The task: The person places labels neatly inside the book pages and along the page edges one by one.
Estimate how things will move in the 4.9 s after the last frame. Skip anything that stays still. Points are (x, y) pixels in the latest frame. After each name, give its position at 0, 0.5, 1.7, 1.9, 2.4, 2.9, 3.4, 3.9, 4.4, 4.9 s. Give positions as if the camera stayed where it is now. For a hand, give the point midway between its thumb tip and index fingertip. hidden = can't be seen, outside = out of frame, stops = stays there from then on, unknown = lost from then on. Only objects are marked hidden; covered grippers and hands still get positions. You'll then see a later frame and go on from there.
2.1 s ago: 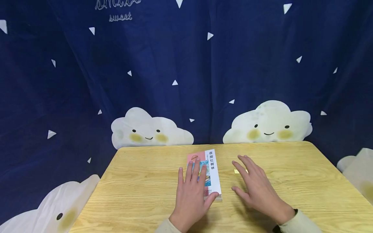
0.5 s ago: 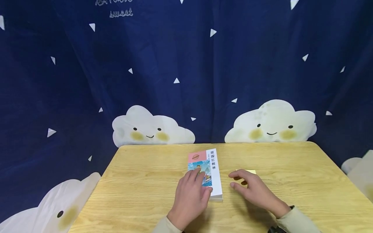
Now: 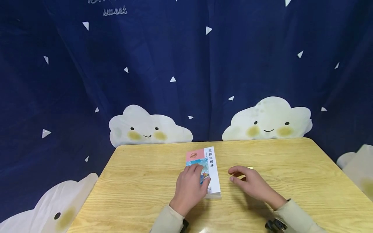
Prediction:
pink paperback book: (203, 172) (203, 172) (203, 172) (203, 172) (202, 175) (202, 175) (202, 175) (202, 173) (210, 175) (216, 180)
left hand: (207, 172) (207, 170) (216, 178) (217, 179) (218, 181) (216, 181) (211, 179) (209, 177) (208, 171) (207, 174)

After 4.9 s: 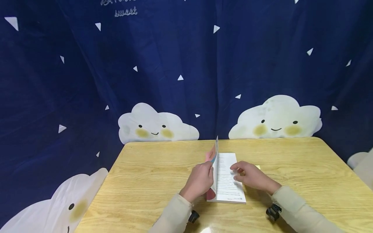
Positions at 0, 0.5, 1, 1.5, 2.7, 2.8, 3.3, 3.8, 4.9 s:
pink paperback book: (223, 176) (224, 176) (221, 175) (221, 175) (221, 173) (223, 173) (223, 173) (223, 172) (213, 171)
left hand: (213, 170) (229, 180) (241, 188) (241, 188) (231, 177) (228, 174) (217, 169) (207, 167) (193, 166)
right hand: (233, 174) (242, 167) (247, 168) (247, 166) (250, 166) (250, 166) (242, 166) (222, 167) (211, 173)

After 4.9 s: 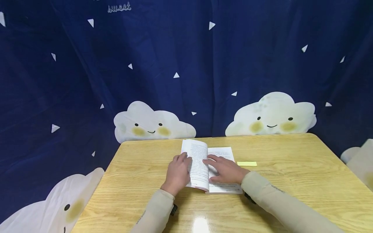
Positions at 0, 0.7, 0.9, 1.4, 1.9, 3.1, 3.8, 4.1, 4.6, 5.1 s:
left hand: (190, 164) (200, 170) (201, 169) (205, 173) stops
right hand: (208, 170) (212, 174) (212, 175) (213, 177) (213, 177) (249, 160) (251, 160) (249, 161) stops

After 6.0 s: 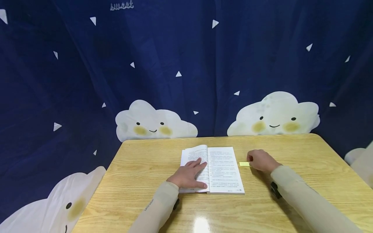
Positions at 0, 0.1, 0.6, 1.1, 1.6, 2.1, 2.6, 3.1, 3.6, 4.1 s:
right hand: (252, 163) (252, 163) (257, 163) (254, 162) (255, 163) (256, 162) stops

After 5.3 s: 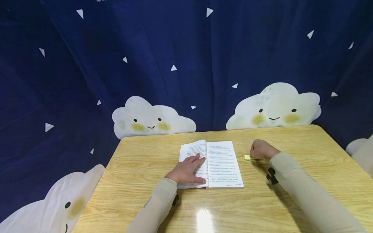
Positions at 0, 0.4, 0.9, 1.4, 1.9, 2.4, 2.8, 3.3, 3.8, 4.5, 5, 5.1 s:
single yellow sticky label: hidden hidden hidden hidden (250, 157) (249, 154) (247, 152) (239, 148) (235, 147) (235, 152) stops
right hand: (257, 153) (256, 153) (256, 153) (256, 152) (256, 154) (251, 154) (248, 151) (240, 147) (236, 146) (236, 151) stops

